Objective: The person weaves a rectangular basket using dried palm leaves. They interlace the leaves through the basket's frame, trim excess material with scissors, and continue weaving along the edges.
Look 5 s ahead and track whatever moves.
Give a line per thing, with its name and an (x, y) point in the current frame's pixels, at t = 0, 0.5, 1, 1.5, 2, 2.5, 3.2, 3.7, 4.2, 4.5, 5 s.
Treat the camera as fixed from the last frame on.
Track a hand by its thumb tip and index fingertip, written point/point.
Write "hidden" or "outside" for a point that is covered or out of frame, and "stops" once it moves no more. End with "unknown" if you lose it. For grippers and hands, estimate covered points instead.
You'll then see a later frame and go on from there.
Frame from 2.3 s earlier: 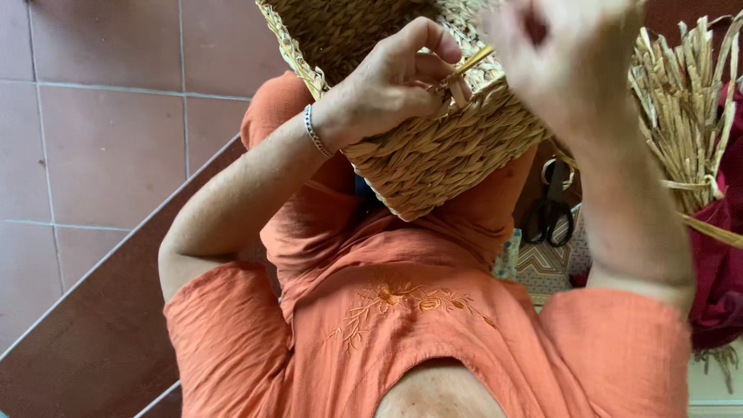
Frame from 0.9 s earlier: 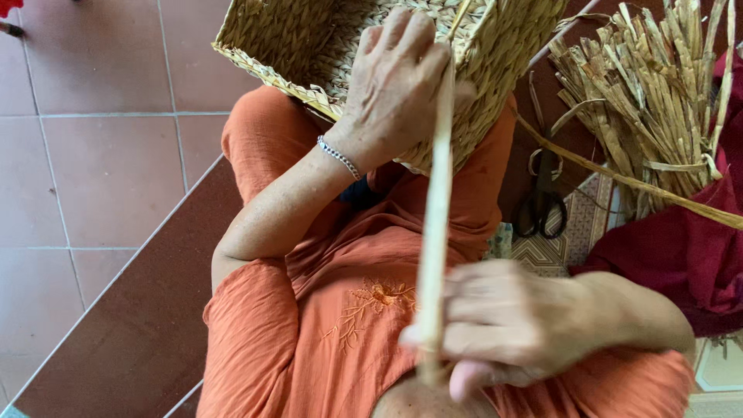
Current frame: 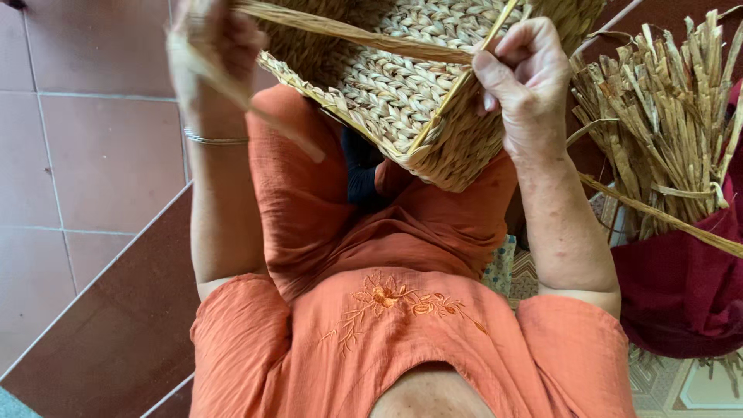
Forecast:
long dried palm leaf strip: (313, 23) (328, 31) (338, 28) (254, 62) (282, 51) (417, 30) (431, 38) (504, 155) (496, 175) (489, 155) (531, 124)
left hand: outside/(222, 0) outside outside (442, 56)/(436, 44) (454, 77)/(453, 73) (458, 73)/(460, 67) (472, 45)/(466, 59) (468, 54)/(477, 50) (483, 56)/(469, 55) (470, 65)/(449, 73) (470, 69)/(459, 59)
right hand: (481, 55)/(506, 51) (474, 76)/(497, 46) (473, 86)/(499, 58) (473, 90)/(501, 63) (472, 89)/(506, 74) (472, 92)/(480, 80) (488, 91)/(489, 100) (588, 263)/(589, 269) (559, 257)/(562, 240) (501, 148)/(498, 131) (546, 111)/(535, 143)

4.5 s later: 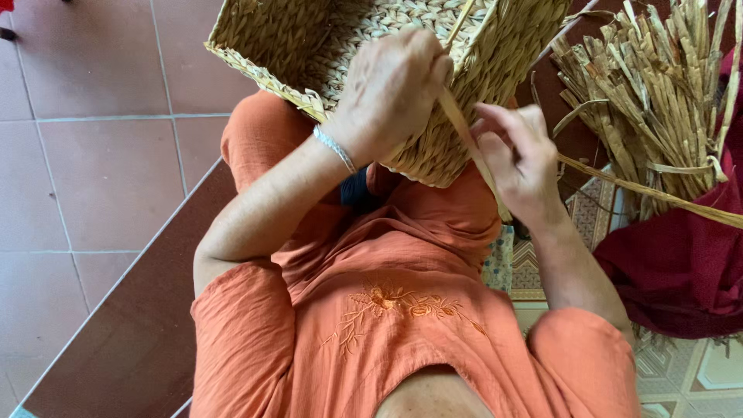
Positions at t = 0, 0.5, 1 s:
long dried palm leaf strip: (471, 145) (509, 110) (418, 78)
left hand: (443, 56)/(423, 65) (442, 60)/(430, 51) (434, 39)/(440, 39)
right hand: (484, 137)/(480, 120) (524, 95)/(516, 129) (475, 21)/(475, 29)

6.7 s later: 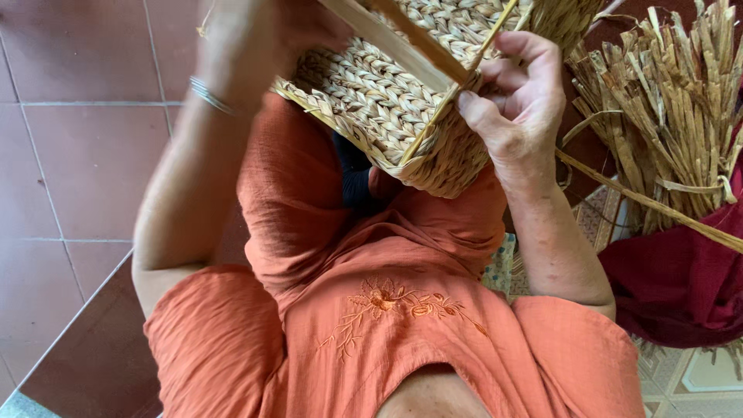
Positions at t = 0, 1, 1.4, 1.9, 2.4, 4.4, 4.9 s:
rectangular woven basket: (406, 72) (399, 74) (397, 73) (393, 68) (390, 74) (400, 74) (397, 77)
long dried palm leaf strip: (389, 29) (417, 21) (407, 30) (419, 42) (498, 159) hidden hidden
left hand: outside (439, 77)/(435, 67) (452, 80)/(448, 73) (432, 47)/(440, 40) (437, 75)/(449, 68) unknown
right hand: (462, 94)/(501, 43) (459, 99)/(466, 91) (459, 93)/(473, 89) (502, 104)/(499, 111) (563, 265)/(569, 264) (482, 101)/(456, 91) (462, 111)/(447, 97)

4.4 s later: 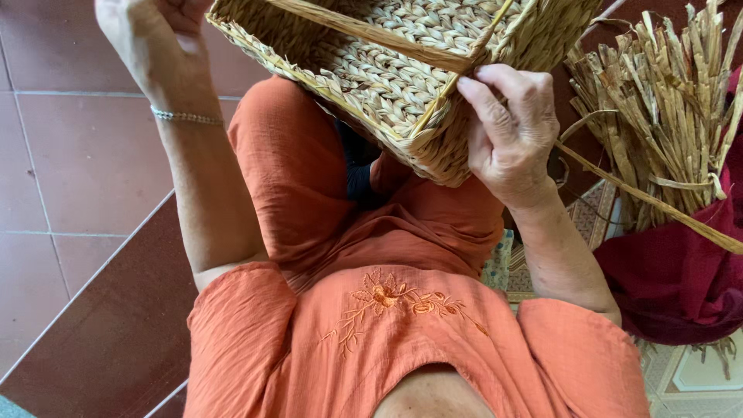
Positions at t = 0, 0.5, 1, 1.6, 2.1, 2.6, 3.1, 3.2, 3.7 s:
rectangular woven basket: (406, 64) (404, 67) (409, 64) (403, 61) (402, 62) (400, 60) (390, 71) (389, 72) (396, 78)
long dried palm leaf strip: hidden hidden (345, 32) (400, 22) (401, 21) (429, 47) (483, 163) (478, 171) (454, 169)
right hand: (482, 93)/(460, 81) (464, 102)/(451, 85) (473, 103)/(455, 81) (476, 100)/(465, 79) (455, 79)/(469, 71) (489, 88)/(489, 94) (543, 270)/(541, 266) (523, 276)/(522, 271) (464, 158)/(462, 140)

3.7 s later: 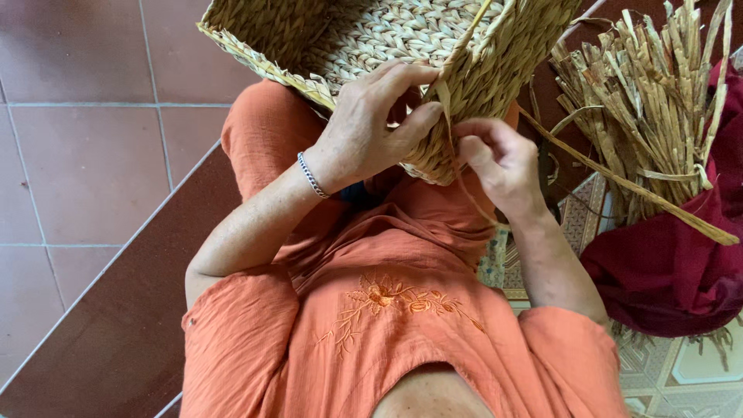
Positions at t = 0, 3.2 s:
rectangular woven basket: (392, 60) (409, 29)
long dried palm leaf strip: (455, 157) (373, 177)
left hand: (437, 108)/(431, 77) (416, 77)/(425, 60)
right hand: (465, 146)/(462, 130) (648, 393)/(656, 371)

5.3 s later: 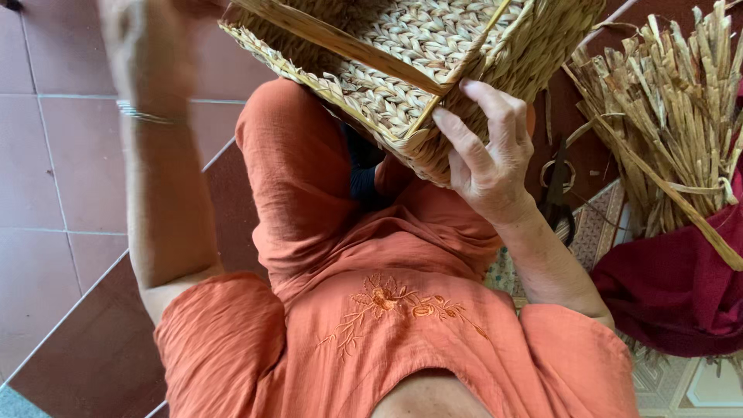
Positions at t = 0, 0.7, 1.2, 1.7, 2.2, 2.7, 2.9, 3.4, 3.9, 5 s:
rectangular woven basket: (412, 64) (411, 60) (408, 60) (405, 67) (401, 62) (401, 61) (401, 59) (396, 64) (398, 61) (402, 70)
long dried palm leaf strip: hidden (339, 47) (358, 74) (389, 67) (383, 63) (356, 58) (406, 44) (397, 52) (415, 36) (470, 157)
right hand: (450, 126)/(439, 112) (475, 119)/(456, 94) (459, 124)/(439, 108) (462, 141)/(441, 118) (456, 120)/(460, 114) (452, 105)/(461, 112) (465, 113)/(472, 121) (457, 117)/(462, 115) (514, 121)/(504, 132) (480, 151)/(473, 136)

